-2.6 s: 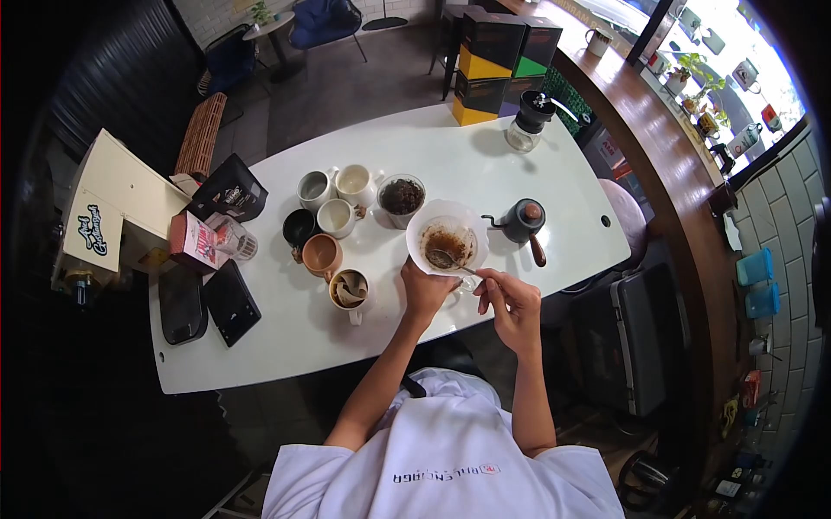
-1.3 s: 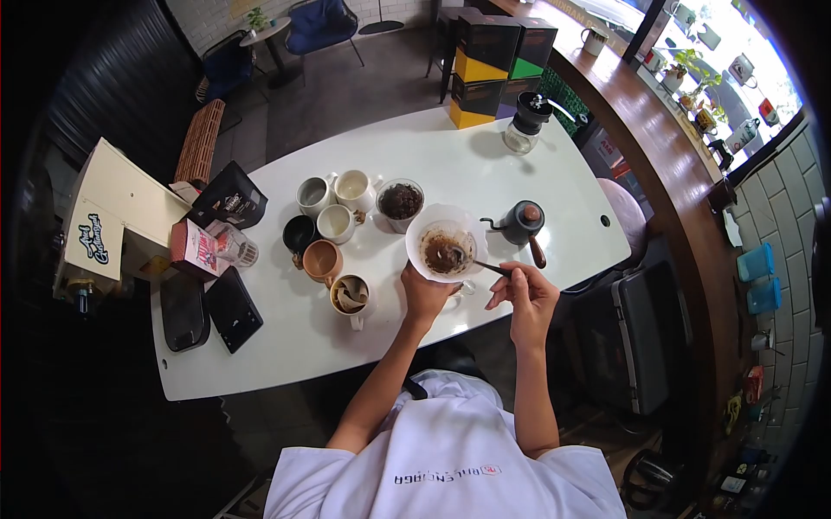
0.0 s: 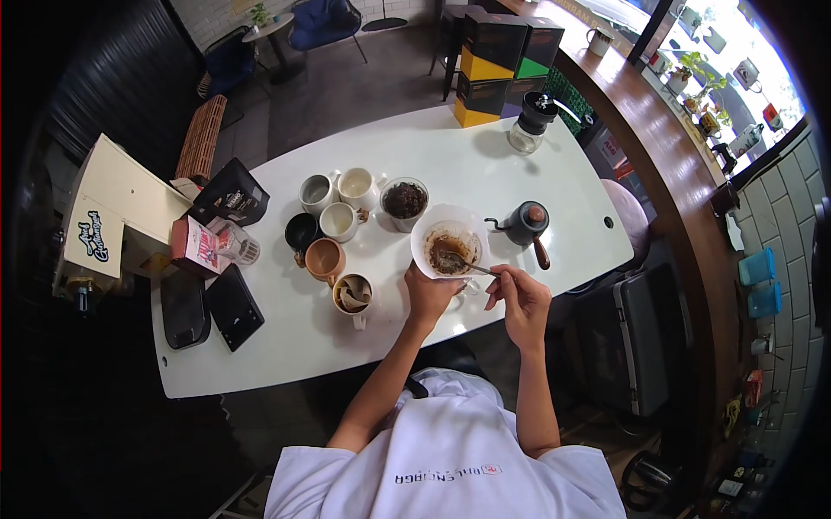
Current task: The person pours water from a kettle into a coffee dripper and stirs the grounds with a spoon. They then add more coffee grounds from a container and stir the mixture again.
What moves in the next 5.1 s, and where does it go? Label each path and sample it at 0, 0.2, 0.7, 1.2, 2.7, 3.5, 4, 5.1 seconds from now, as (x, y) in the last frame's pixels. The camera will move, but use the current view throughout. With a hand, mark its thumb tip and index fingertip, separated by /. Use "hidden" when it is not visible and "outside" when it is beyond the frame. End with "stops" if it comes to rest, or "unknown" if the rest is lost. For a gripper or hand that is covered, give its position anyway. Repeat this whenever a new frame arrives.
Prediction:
metal spoon: (470, 266) (467, 268) (470, 271) (483, 253) (465, 268) (470, 271) (480, 261) (477, 259)
right hand: (501, 273)/(490, 270) (499, 276)/(488, 272) (503, 278)/(489, 275) (514, 263)/(501, 257) (499, 275)/(486, 272) (508, 276)/(492, 273) (516, 268)/(501, 263) (504, 268)/(493, 263)

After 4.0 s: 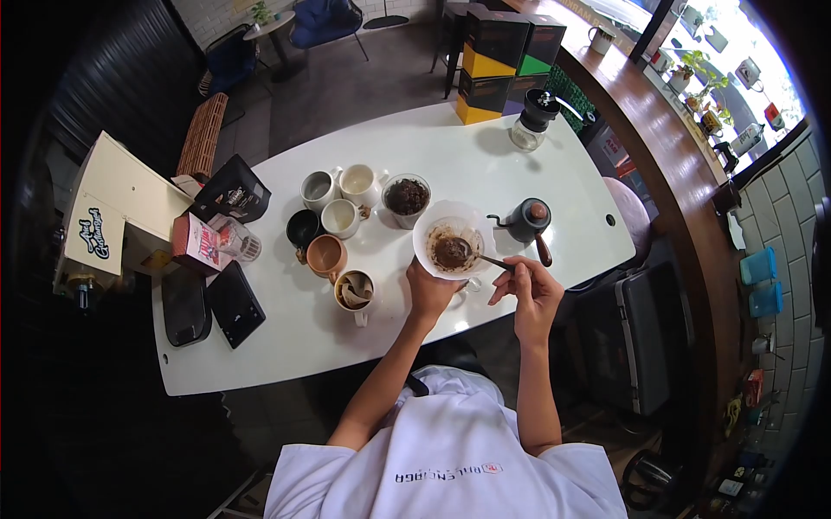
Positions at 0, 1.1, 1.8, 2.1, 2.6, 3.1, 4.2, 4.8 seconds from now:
left hand: (471, 270)/(449, 246) (470, 269)/(448, 247) (466, 266)/(451, 244) (464, 265)/(449, 243) (466, 267)/(451, 244) (469, 277)/(447, 244) (469, 277)/(437, 241) (452, 285)/(425, 241)
right hand: (519, 264)/(503, 259) (506, 264)/(495, 259) (494, 254)/(485, 253) (492, 252)/(485, 254) (492, 247)/(487, 247) (533, 246)/(533, 229) (533, 250)/(541, 200) (530, 241)/(539, 197)

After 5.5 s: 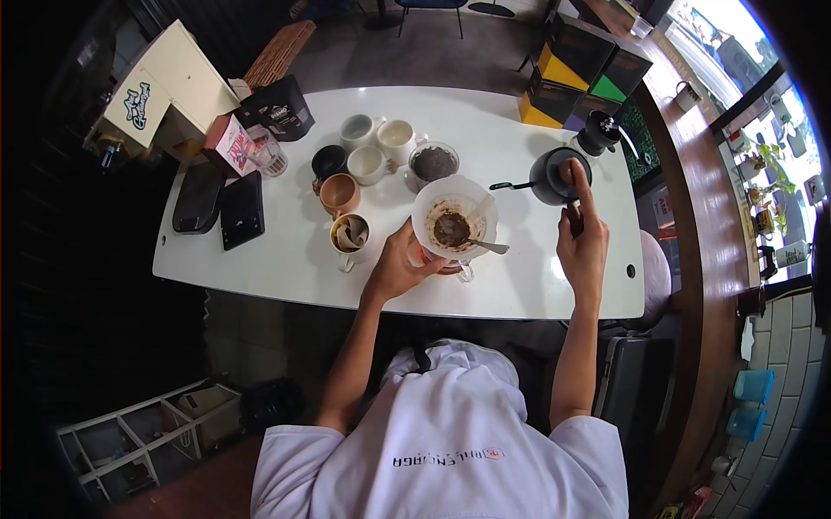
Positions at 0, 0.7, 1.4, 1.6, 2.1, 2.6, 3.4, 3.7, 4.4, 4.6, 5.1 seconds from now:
black gooseneck kettle: (560, 176) (544, 165) (547, 165) (555, 162) (552, 167) (553, 172) (553, 180) (546, 196) (550, 222) (544, 222) (544, 215)
left hand: (447, 262)/(436, 214) (452, 262)/(433, 214) (451, 263)/(437, 222) (451, 264)/(438, 224) (450, 262)/(437, 221) (454, 267)/(440, 225) (456, 271)/(441, 227) (458, 268)/(441, 226) (463, 257)/(441, 211) stops
right hand: (569, 223)/(578, 160) (562, 214)/(549, 153) (567, 215)/(549, 157) (572, 215)/(555, 155) (570, 219)/(549, 161) (573, 221)/(553, 167) (567, 228)/(565, 163) (562, 232)/(574, 176) (553, 247)/(573, 204) (544, 247)/(566, 203) (542, 233)/(562, 201)

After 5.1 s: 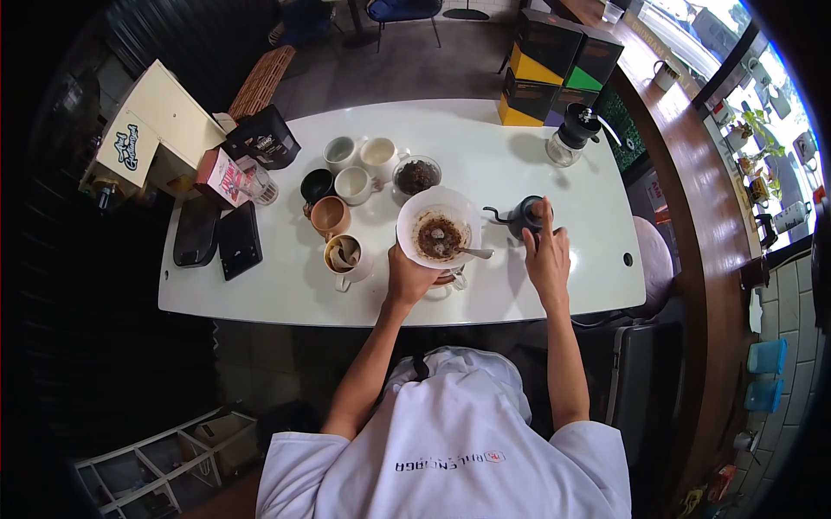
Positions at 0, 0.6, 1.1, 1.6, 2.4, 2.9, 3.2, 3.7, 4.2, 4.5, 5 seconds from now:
metal spoon: (467, 250) (466, 248) (462, 226) stops
right hand: (531, 233)/(547, 199) (475, 252)/(489, 259) (484, 226)/(484, 222) (485, 215)/(489, 218) (476, 217)/(484, 226) (479, 215)/(488, 225) (479, 217)/(487, 225) (485, 212)/(493, 224) (481, 217)/(491, 230) (480, 218)/(489, 230) (477, 215)/(484, 225)

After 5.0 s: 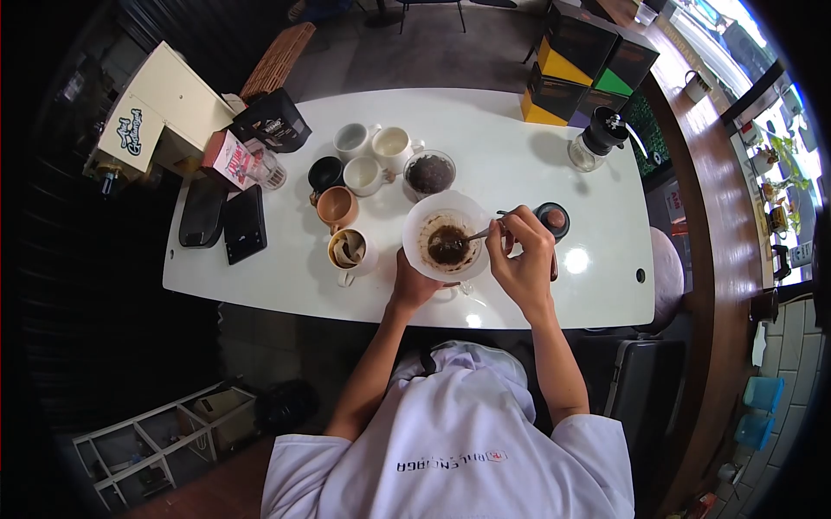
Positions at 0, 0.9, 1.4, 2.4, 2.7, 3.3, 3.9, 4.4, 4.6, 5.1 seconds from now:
metal spoon: (474, 236) (476, 234) (481, 241) (474, 248) (477, 241) (470, 239) (480, 233) (491, 228) (498, 209) (463, 160)
right hand: (489, 225)/(496, 235) (504, 234)/(497, 225) (512, 243)/(504, 231) (496, 245)/(490, 245) (507, 232)/(496, 235) (509, 244)/(498, 237) (530, 241)/(515, 234) (549, 229)/(535, 223) (561, 206)/(545, 202) (510, 161)/(497, 157)

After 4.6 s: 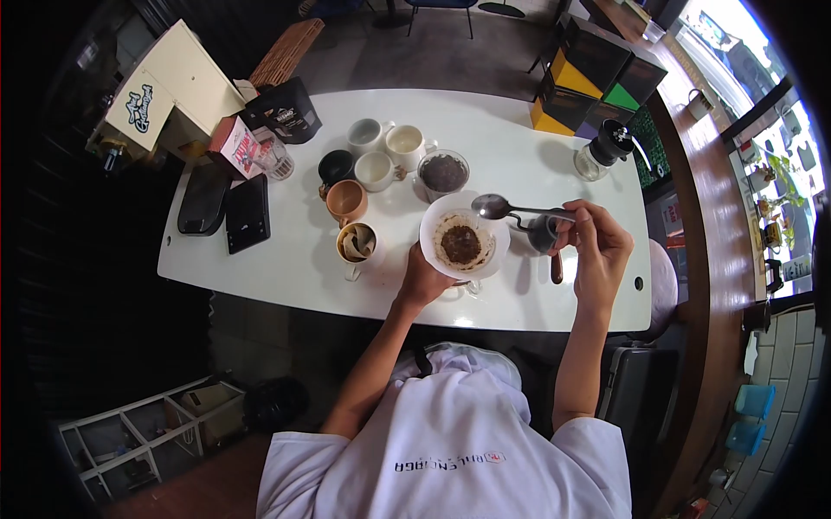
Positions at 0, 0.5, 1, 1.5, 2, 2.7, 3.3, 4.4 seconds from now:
metal spoon: (517, 209) (481, 160) (466, 165) (464, 175) (469, 168) (491, 210) (488, 230) (486, 243)
right hand: (577, 209)/(562, 204) (527, 165)/(514, 160) (494, 164)/(483, 161) (490, 171)/(480, 172) (502, 164)/(490, 165) (545, 199)/(531, 199) (526, 238)/(516, 226) (503, 240)/(500, 232)

